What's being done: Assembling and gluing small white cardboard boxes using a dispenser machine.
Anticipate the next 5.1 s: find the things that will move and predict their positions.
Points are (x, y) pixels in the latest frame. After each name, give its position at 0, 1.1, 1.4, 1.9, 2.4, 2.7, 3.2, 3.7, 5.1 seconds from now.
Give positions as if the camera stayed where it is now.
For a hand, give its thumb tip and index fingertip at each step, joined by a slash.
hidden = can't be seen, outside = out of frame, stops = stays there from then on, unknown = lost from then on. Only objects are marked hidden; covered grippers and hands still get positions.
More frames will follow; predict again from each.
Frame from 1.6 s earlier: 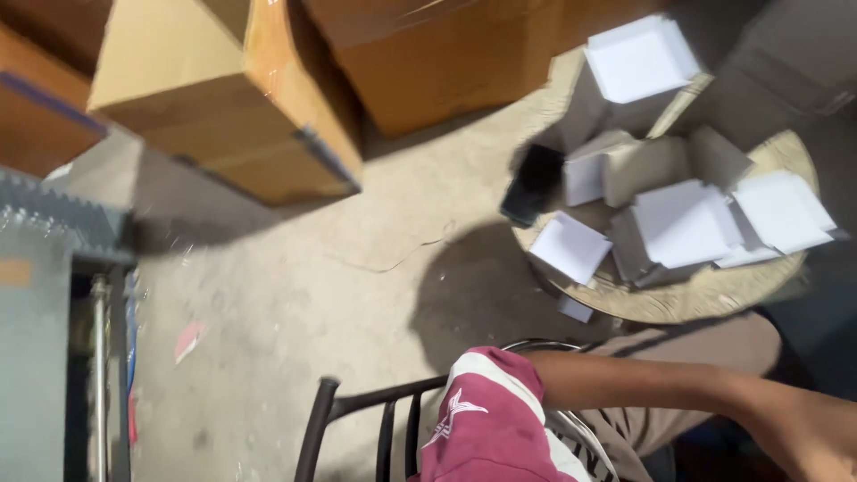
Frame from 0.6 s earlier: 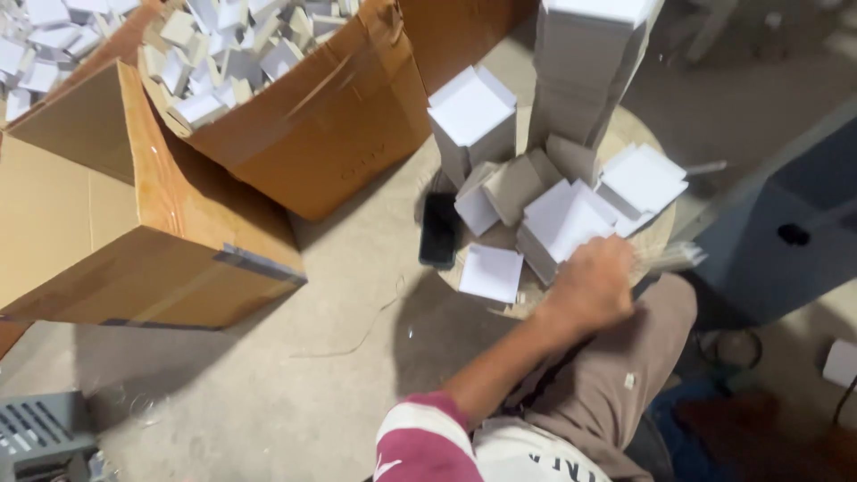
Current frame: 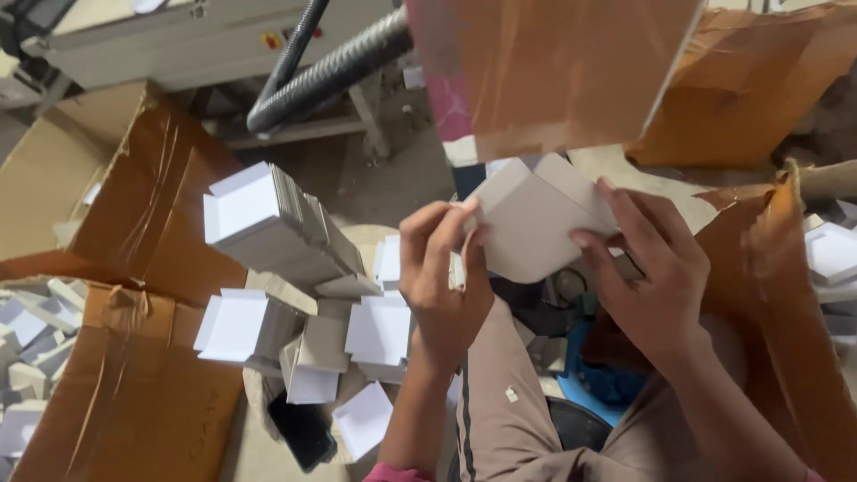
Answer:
small white cardboard box: (536, 221) (512, 194) (546, 213) (505, 200) (507, 202) (511, 207) (516, 210) (527, 205) (588, 381)
left hand: (478, 228)/(471, 205) (461, 190)/(460, 172) (484, 212)/(511, 189) (451, 199)/(450, 176) (454, 204)/(459, 175) (461, 198)/(461, 177) (461, 199)/(459, 180) (488, 212)/(463, 175) (566, 426)/(548, 308)
right hand: (577, 233)/(600, 186) (561, 189)/(560, 159) (578, 217)/(580, 167) (553, 199)/(559, 159) (567, 196)/(575, 152) (557, 205)/(558, 166) (548, 207)/(573, 155) (558, 208)/(590, 156) (643, 463)/(676, 340)

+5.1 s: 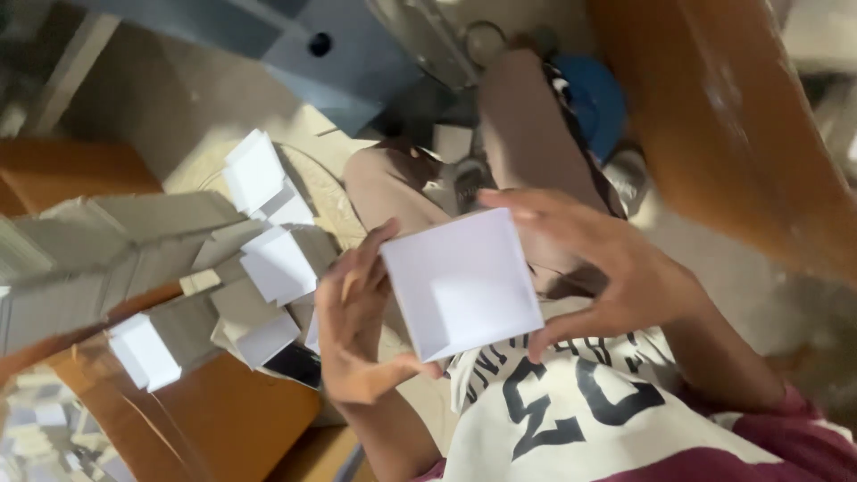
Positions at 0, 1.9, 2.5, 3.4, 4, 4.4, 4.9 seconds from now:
small white cardboard box: (279, 264) (299, 253) (156, 254) outside (36, 232) (55, 232) (4, 282)
left hand: (433, 373)/(351, 249) (318, 250)/(316, 248) (60, 332)/(0, 347) outside outside outside outside

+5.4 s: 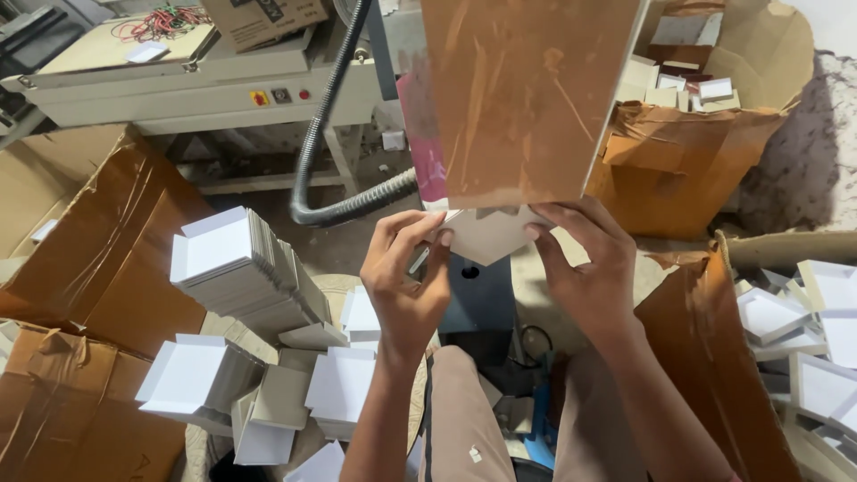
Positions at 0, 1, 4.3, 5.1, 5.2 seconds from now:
small white cardboard box: (487, 230) (528, 351) hidden hidden hidden
small white cardboard box: (340, 383) (340, 383) (340, 370) (486, 306) (500, 273)
left hand: (445, 236)/(439, 214) (477, 422)/(451, 291) (358, 374)/(353, 375) (426, 300)/(430, 288) (446, 271)/(439, 249)
right hand: (531, 232)/(536, 206) (572, 422)/(574, 293) (599, 361)/(611, 341) (529, 335)/(525, 287) (541, 294)/(546, 248)

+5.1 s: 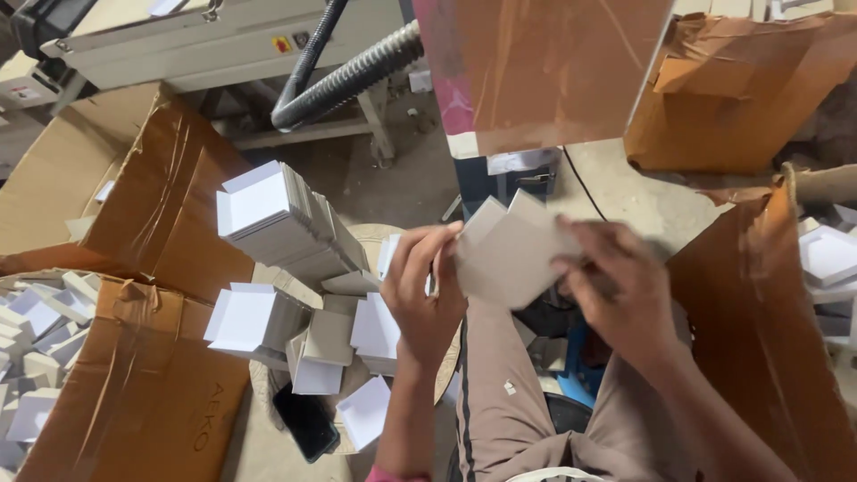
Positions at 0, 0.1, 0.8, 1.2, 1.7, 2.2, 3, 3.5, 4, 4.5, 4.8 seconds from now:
small white cardboard box: (514, 249) (527, 215) (510, 197) (542, 184) (505, 189) (503, 185) (526, 178) (497, 183) (526, 257) (555, 300) (573, 312)
left hand: (452, 243)/(455, 232) (470, 213)/(462, 191) (468, 197)/(469, 183) (486, 213)/(510, 192) (458, 192)/(457, 175) (466, 208)/(478, 185) (472, 210)/(490, 192) (448, 193)/(445, 167) (486, 316)/(442, 193) (506, 377)/(468, 237) (518, 384)/(476, 251)
right hand: (557, 275)/(553, 228) (569, 233)/(574, 186) (569, 200)/(567, 192) (578, 209)/(589, 166) (555, 194)/(557, 179) (564, 196)/(572, 152) (555, 211)/(566, 166) (550, 186)/(551, 158) (566, 313)/(552, 301) (603, 381)/(632, 266) (631, 393)/(672, 253)

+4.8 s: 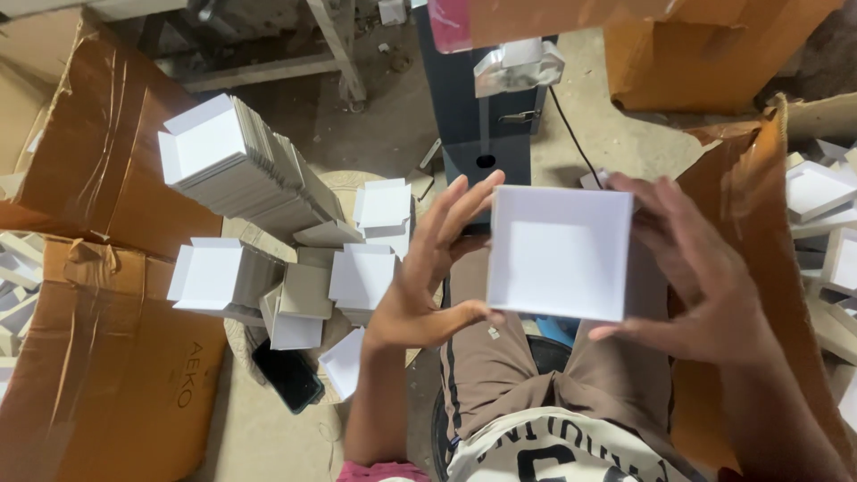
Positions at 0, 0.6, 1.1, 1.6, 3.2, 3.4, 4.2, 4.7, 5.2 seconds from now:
small white cardboard box: (560, 253) (677, 294) (664, 303) (652, 315) hidden hidden hidden hidden hidden
small white cardboard box: (362, 277) (362, 277) (362, 277) (362, 277) (362, 265) (364, 264) (505, 141) (499, 149) (526, 150)
left hand: (501, 328)/(459, 189) (559, 309)/(534, 216) (619, 304)/(595, 199) (629, 308)/(616, 223) (380, 276)/(378, 278) (383, 273)/(382, 271) (445, 141)/(443, 117) (441, 150)/(438, 123) (483, 167)/(490, 155)
right hand: (614, 333)/(668, 186) (712, 388)/(840, 230) outside/(733, 233) (814, 259)/(685, 263) unknown

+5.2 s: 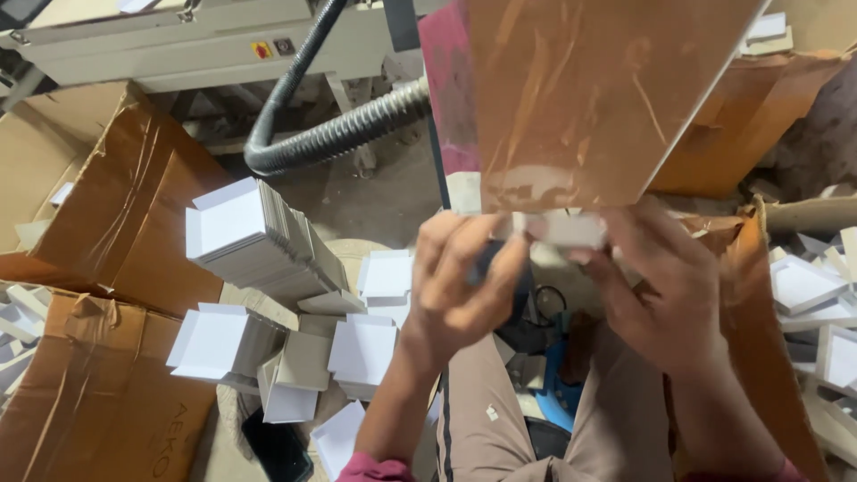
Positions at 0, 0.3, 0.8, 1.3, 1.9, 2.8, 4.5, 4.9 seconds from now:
small white cardboard box: (552, 225) (522, 211) (518, 217) (520, 214) (545, 233) (536, 215) hidden hidden
small white cardboard box: (362, 349) (362, 349) (362, 349) (362, 349) (362, 349) (362, 349) (372, 324) (376, 327)
left hand: (518, 243)/(527, 235) (472, 225)/(477, 203) (476, 226)/(469, 206) (475, 219)/(477, 205) (524, 248)/(530, 244) (491, 252)/(440, 188) (399, 339)/(394, 339) (401, 339)/(400, 337)
right hand: (582, 241)/(591, 204) (573, 229)/(577, 214) (569, 229)/(570, 210) (572, 224)/(568, 211) (578, 245)/(584, 205) (581, 242)/(668, 164) (771, 337)/(784, 298) (610, 332)/(609, 303)

